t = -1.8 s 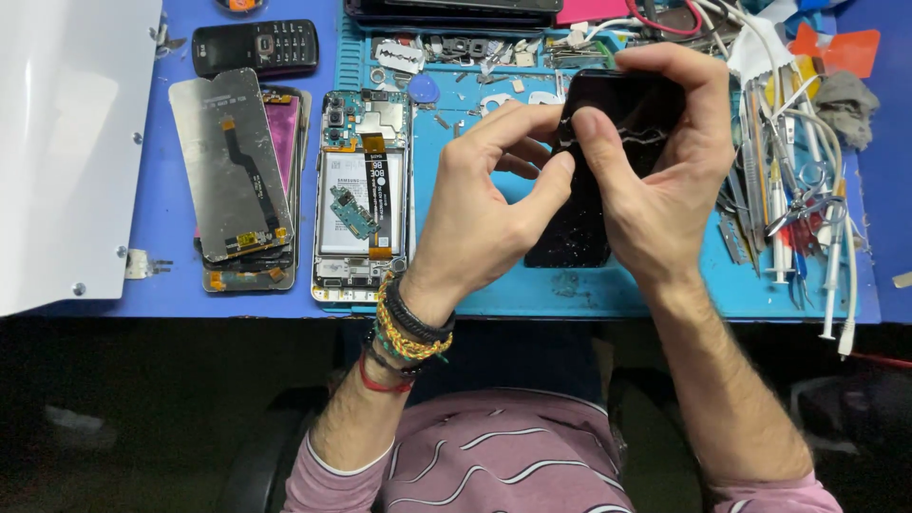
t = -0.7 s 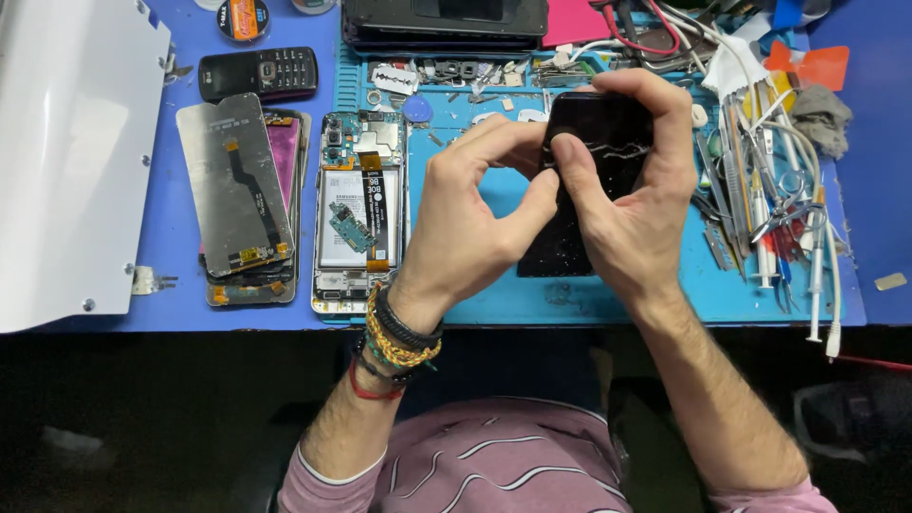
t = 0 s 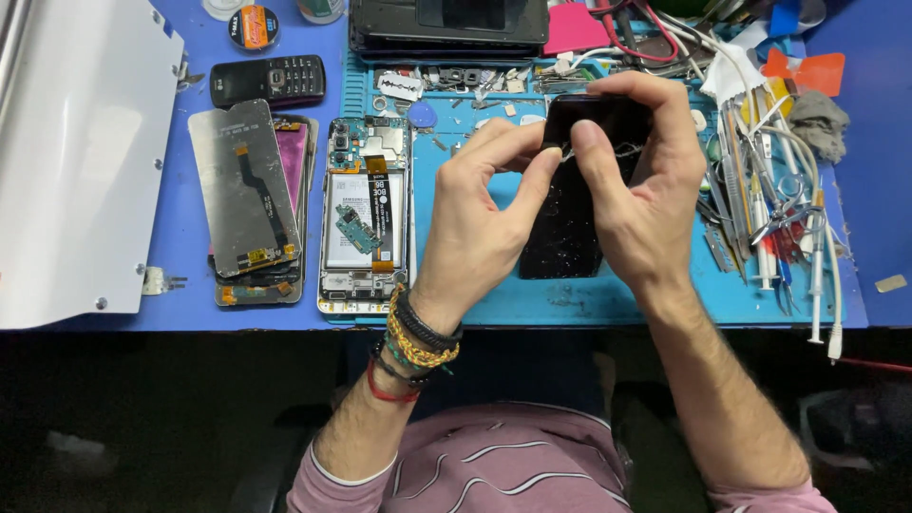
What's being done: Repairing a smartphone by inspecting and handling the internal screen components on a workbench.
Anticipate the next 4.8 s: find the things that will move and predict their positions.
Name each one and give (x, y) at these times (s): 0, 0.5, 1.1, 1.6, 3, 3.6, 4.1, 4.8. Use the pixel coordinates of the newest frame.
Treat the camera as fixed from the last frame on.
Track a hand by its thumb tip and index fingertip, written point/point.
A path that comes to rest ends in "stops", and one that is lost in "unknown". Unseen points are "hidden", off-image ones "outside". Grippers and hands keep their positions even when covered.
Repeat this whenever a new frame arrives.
left hand: (554, 165)/(565, 139) (567, 144)/(561, 154) (566, 165)/(585, 150) (569, 139)/(570, 164) (569, 159)/(580, 150) (576, 160)/(576, 163) (576, 159)/(577, 163) (583, 159)/(573, 164)
right hand: (580, 139)/(600, 90) (565, 160)/(601, 86) (569, 141)/(600, 95) (561, 171)/(597, 102) (585, 167)/(612, 90) (564, 163)/(602, 92) (592, 167)/(612, 85) (570, 154)/(608, 77)

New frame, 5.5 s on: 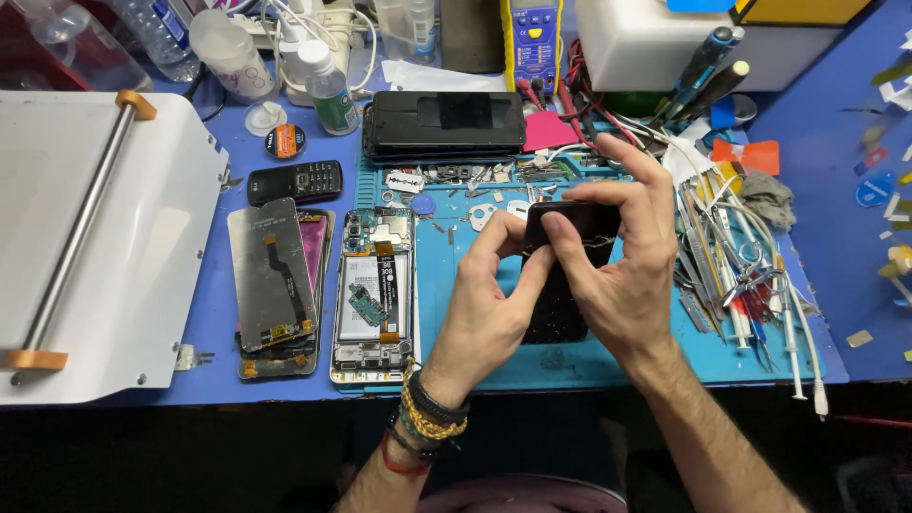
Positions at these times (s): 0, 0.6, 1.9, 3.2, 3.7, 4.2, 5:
left hand: (550, 255)/(547, 247) (540, 237)/(540, 240) (560, 236)/(569, 226) (564, 238)/(570, 230) (568, 247)/(573, 233) (575, 224)/(575, 234) (575, 255)/(574, 230)
right hand: (548, 222)/(568, 198) (553, 250)/(569, 185) (569, 255)/(566, 181) (566, 256)/(594, 163) (567, 226)/(580, 221) (568, 246)/(573, 226) (580, 223)/(571, 219)

